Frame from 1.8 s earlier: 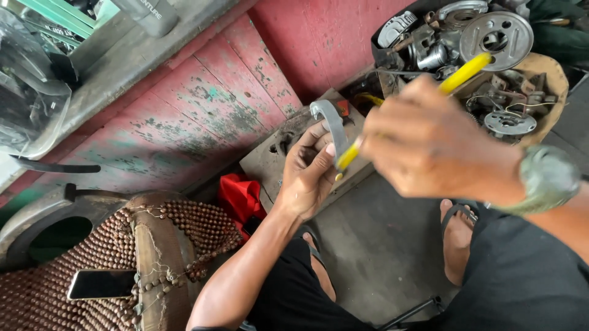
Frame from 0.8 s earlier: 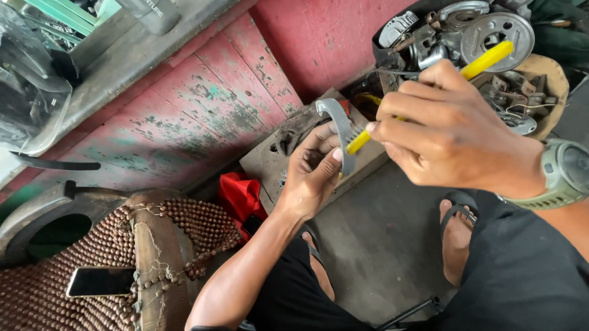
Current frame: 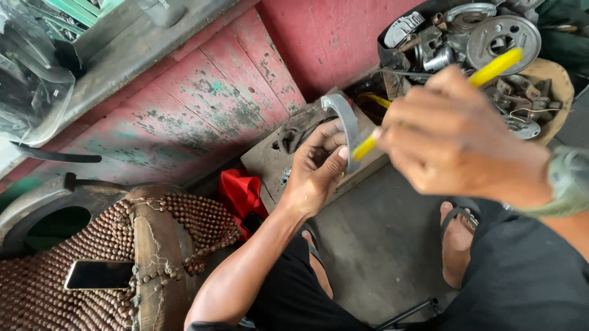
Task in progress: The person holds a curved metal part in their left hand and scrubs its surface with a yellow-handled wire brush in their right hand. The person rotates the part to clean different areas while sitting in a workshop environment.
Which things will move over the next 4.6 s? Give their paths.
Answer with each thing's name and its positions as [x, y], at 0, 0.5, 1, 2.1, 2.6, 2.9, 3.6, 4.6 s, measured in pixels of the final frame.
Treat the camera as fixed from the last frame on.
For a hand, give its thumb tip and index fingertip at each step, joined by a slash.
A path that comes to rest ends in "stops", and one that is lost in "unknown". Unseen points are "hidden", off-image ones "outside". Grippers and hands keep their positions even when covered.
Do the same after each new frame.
curved grey metal brake shoe: [349, 125] [348, 123] [351, 125] [352, 125] [345, 129] [336, 134] [232, 176] [324, 147]
yellow-handled wire brush: [433, 107] [413, 129] [440, 100] [429, 115] [435, 98] [418, 99] [274, 171] [362, 147]
left hand: [347, 149]/[350, 121] [345, 150]/[348, 121] [347, 152]/[353, 125] [349, 155]/[355, 128] [342, 158]/[346, 132] [333, 163]/[339, 137] [257, 207]/[255, 193] [272, 227]/[249, 239]
right hand: [384, 133]/[389, 148] [372, 156]/[371, 164] [388, 124]/[396, 142] [383, 133]/[390, 151] [382, 120]/[397, 135] [362, 126]/[381, 140] [246, 190]/[256, 177] [344, 173]/[338, 147]

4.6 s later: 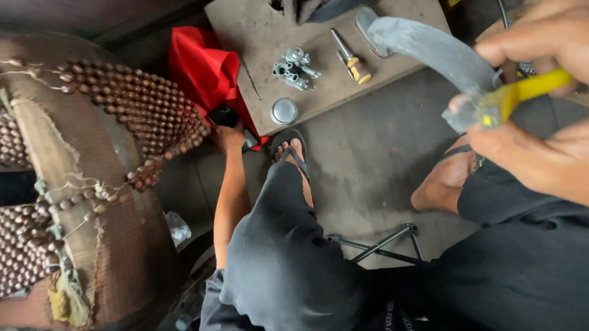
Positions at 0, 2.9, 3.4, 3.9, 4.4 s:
curved grey metal brake shoe: [440, 53] [349, 215] [376, 155] [405, 90] [422, 82]
yellow-handled wire brush: [548, 85] hidden [494, 186] [583, 140] outside
left hand: [243, 118]/[211, 127] [318, 206]/[334, 170] [355, 161]/[367, 127] [392, 93]/[398, 90] [420, 73]/[437, 54]

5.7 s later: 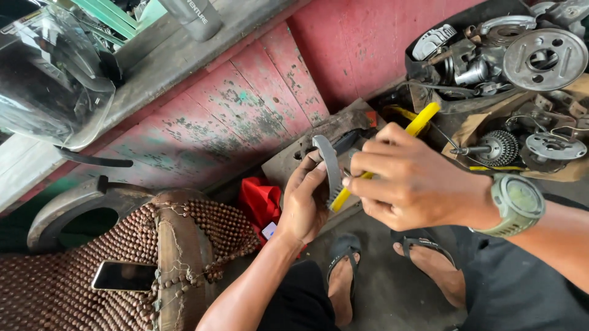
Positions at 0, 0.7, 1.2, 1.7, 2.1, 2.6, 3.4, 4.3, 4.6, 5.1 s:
curved grey metal brake shoe: [331, 165] [334, 164] [337, 160] [336, 161] [341, 162] [340, 162] [340, 161] stops
yellow-handled wire brush: [385, 156] [392, 152] [394, 153] [409, 135] [413, 133] [412, 135] [414, 133] [397, 156] [410, 139] [398, 157]
left hand: [325, 163]/[331, 160] [330, 163]/[335, 161] [331, 162]/[338, 159] [333, 161]/[342, 157] [337, 163]/[344, 160] [336, 165]/[341, 161] [337, 165]/[344, 160] [333, 159]/[346, 158] [334, 162]/[347, 162] [337, 165]/[350, 162]
right hand: [355, 185]/[357, 189] [362, 179]/[369, 191] [360, 187]/[364, 192] [369, 168]/[375, 173] [373, 166]/[377, 171] [372, 171]/[376, 174] [373, 165]/[376, 170] [359, 187]/[365, 191] [368, 167]/[373, 175] [361, 188]/[367, 191]

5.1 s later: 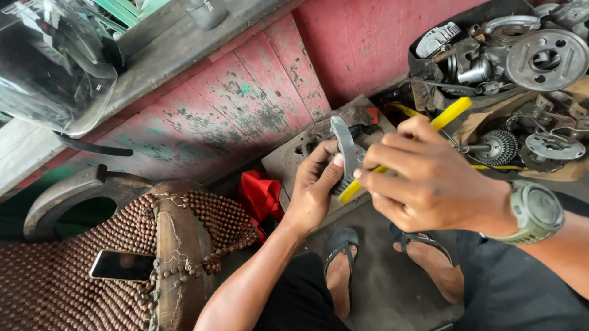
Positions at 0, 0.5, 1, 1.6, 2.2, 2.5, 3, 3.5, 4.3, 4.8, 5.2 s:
yellow-handled wire brush: [404, 150] [424, 128] [423, 126] [406, 144] [420, 131] [423, 124] [412, 141] [417, 133] [421, 128] [430, 121] [428, 124]
left hand: [342, 157]/[355, 154] [345, 160]/[358, 155] [342, 155]/[355, 154] [343, 158]/[353, 145] [342, 159]/[350, 140] [340, 160]/[352, 139] [339, 158]/[347, 137] [341, 160]/[350, 139] stops
right hand: [366, 180]/[372, 183] [377, 153]/[384, 163] [376, 151]/[377, 154] [368, 171]/[366, 171] [373, 156]/[375, 161] [380, 142]/[378, 147] [370, 172]/[369, 174] [373, 164]/[373, 167] [374, 156]/[379, 164] [374, 146]/[381, 149] [375, 149]/[382, 158]

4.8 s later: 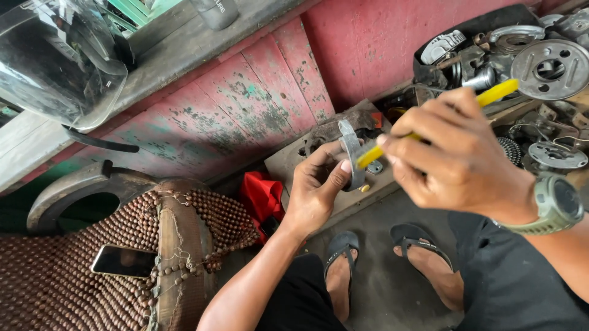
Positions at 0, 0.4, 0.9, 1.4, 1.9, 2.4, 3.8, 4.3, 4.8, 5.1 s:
yellow-handled wire brush: [436, 124] [434, 127] [417, 145] [420, 139] [436, 126] [431, 133] [422, 139] [434, 128] [433, 131] [431, 134]
right hand: [380, 147]/[387, 150] [381, 150]/[388, 160] [376, 175]/[374, 178] [377, 168]/[378, 173] [382, 148]/[389, 158] [382, 157]/[385, 165] [379, 166]/[379, 173] [381, 151]/[388, 161] [384, 153]/[387, 160] [380, 155]/[386, 167]

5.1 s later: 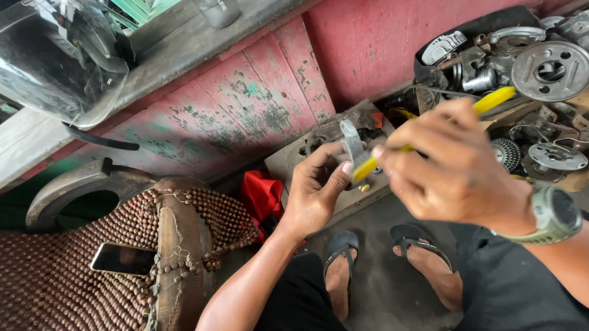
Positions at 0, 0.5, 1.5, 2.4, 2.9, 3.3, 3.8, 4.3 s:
curved grey metal brake shoe: [354, 151] [359, 155] [351, 150] [353, 152] [332, 149] [337, 151] [352, 150] [353, 150]
yellow-handled wire brush: [433, 134] [441, 125] [417, 151] [428, 137] [406, 100] [398, 127] [423, 120] [416, 124]
left hand: [351, 166]/[358, 148] [356, 170]/[359, 156] [346, 163]/[354, 143] [351, 166]/[357, 155] [329, 159]/[334, 153] [333, 159]/[337, 132] [349, 161]/[352, 142] [348, 162]/[355, 140]
right hand: [382, 155]/[387, 167] [389, 144]/[392, 148] [379, 176]/[375, 178] [383, 163]/[386, 172] [364, 136]/[364, 144] [365, 160]/[368, 167] [389, 148]/[384, 154] [376, 148]/[383, 159]

